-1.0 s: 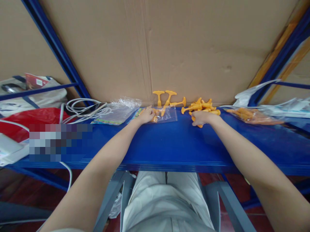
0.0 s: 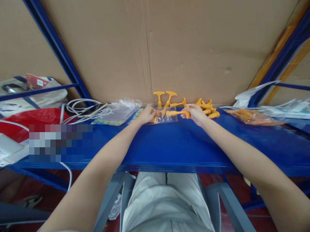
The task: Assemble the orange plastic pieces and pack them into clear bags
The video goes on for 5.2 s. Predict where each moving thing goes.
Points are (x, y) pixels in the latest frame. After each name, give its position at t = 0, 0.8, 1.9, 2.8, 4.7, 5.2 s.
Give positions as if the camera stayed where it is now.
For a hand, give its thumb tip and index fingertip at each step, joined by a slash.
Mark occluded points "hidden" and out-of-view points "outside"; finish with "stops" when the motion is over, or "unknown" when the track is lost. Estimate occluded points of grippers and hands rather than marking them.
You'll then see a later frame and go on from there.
clear bag with colorful header containing orange pieces: (160, 116) (162, 116) (166, 118) (165, 117) stops
orange T-shaped plastic piece: (178, 113) (174, 115) (172, 116) (169, 117) hidden hidden
orange T-shaped plastic piece: (213, 115) (213, 115) (213, 115) (213, 115) (208, 121) (200, 113)
right hand: (184, 109)/(183, 107) (181, 113)/(180, 110) (178, 117)/(180, 115) (176, 116)/(177, 119) (202, 117)/(204, 120) unknown

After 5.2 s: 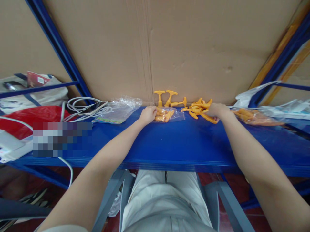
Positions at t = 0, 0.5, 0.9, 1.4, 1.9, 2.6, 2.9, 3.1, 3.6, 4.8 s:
clear bag with colorful header containing orange pieces: (164, 115) (164, 115) (164, 115) (164, 116) (165, 117) (166, 118) (168, 118) (168, 119) (169, 119) (165, 119)
orange T-shaped plastic piece: (200, 112) (191, 103) (181, 116) (173, 116) (171, 116) (171, 116) hidden hidden hidden hidden
left hand: (155, 111)/(157, 112) (154, 110)/(156, 111) (154, 110)/(156, 111) (156, 109)/(158, 110) (156, 109)/(159, 109) (156, 109)/(154, 113) (164, 111)/(157, 113) (165, 113)/(157, 112) (167, 114)/(165, 113) (157, 111)/(157, 108)

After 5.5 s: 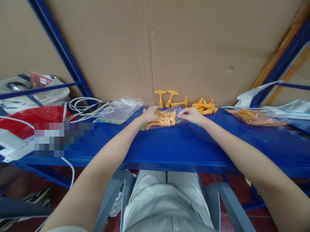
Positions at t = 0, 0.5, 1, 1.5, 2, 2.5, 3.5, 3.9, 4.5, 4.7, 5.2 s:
clear bag with colorful header containing orange pieces: (162, 119) (164, 125) (163, 129) (168, 129) (168, 129) (170, 130) (174, 128) (176, 128) (174, 127) (171, 127) (172, 130)
left hand: (156, 114)/(160, 109) (156, 112)/(157, 110) (162, 112)/(160, 114) (160, 113)/(159, 113) (157, 113)/(158, 112) (161, 115)/(161, 112) (156, 113)/(162, 113) (156, 114)/(161, 116) (156, 115)/(160, 118) (156, 114)/(158, 117) (156, 115)/(161, 119)
right hand: (177, 116)/(178, 117) (180, 110)/(181, 113) (179, 114)/(182, 113) (181, 114)/(182, 114) (178, 117)/(178, 114) (181, 117)/(179, 114) (184, 116)/(187, 114) (186, 116)/(186, 117) (187, 116)/(184, 120) (184, 115)/(183, 120) (178, 114)/(180, 115)

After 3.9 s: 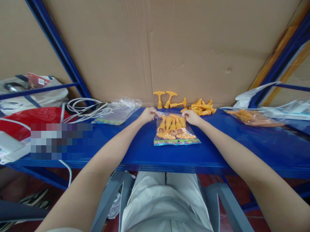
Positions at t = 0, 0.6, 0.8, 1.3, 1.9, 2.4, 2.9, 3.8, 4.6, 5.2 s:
clear bag with colorful header containing orange pieces: (174, 129) (173, 128) (170, 128) (170, 131) (171, 131) (171, 131) (169, 131) (170, 125) (169, 124) (167, 125)
left hand: (155, 115)/(160, 117) (155, 115)/(159, 119) (155, 115)/(157, 118) (155, 116)/(160, 120) (160, 118)/(163, 121) (161, 117)/(164, 119) (168, 118)/(169, 117) (169, 114)/(170, 111) stops
right hand: (185, 117)/(185, 118) (186, 117)/(182, 120) (183, 116)/(182, 121) (176, 114)/(179, 116) (176, 117)/(171, 116) (176, 116)/(169, 117) (175, 115)/(169, 116) (177, 113)/(170, 110) (177, 113)/(170, 113) (182, 111)/(179, 110)

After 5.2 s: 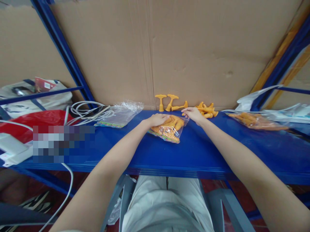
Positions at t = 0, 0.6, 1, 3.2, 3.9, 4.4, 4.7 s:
clear bag with colorful header containing orange pieces: (169, 128) (170, 131) (169, 132) (252, 116) (256, 118) stops
left hand: (170, 116)/(170, 116) (171, 116)/(172, 120) (170, 112)/(174, 115) (160, 116)/(160, 118) (160, 116)/(160, 119) (154, 113)/(155, 111) (140, 115)/(136, 113)
right hand: (184, 114)/(181, 113) (172, 117)/(175, 122) (173, 118)/(168, 119) (251, 112)/(264, 115) (211, 94)/(212, 93) (189, 118)/(188, 118) (189, 119)/(187, 118)

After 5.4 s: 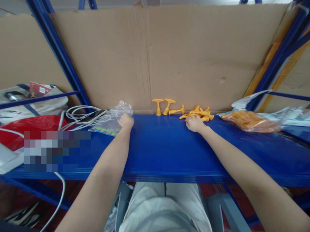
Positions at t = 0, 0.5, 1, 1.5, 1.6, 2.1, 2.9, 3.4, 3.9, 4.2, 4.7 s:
empty clear bag with colorful header: (115, 119) (142, 105) (163, 119) (163, 120) (164, 119) (164, 120) (167, 120) (165, 121) (164, 119) (162, 120) (160, 122)
left hand: (129, 116)/(129, 115) (147, 110)/(152, 107) (165, 124)/(167, 124) (165, 125)/(165, 122) (164, 125)/(164, 122) (163, 124)/(163, 122) (165, 123)/(164, 125) (160, 128)/(163, 123) (156, 124)/(160, 123) (150, 128)/(156, 124) (165, 128)/(163, 124)
right hand: (186, 122)/(185, 122) (186, 122)/(185, 123) (183, 112)/(181, 108) (176, 120)/(175, 124) (176, 120)/(176, 124) (178, 120)/(178, 125) (175, 124)/(175, 124) (173, 124)/(171, 123) (175, 123)/(169, 119) (176, 125)/(170, 121) (178, 119)/(176, 117)

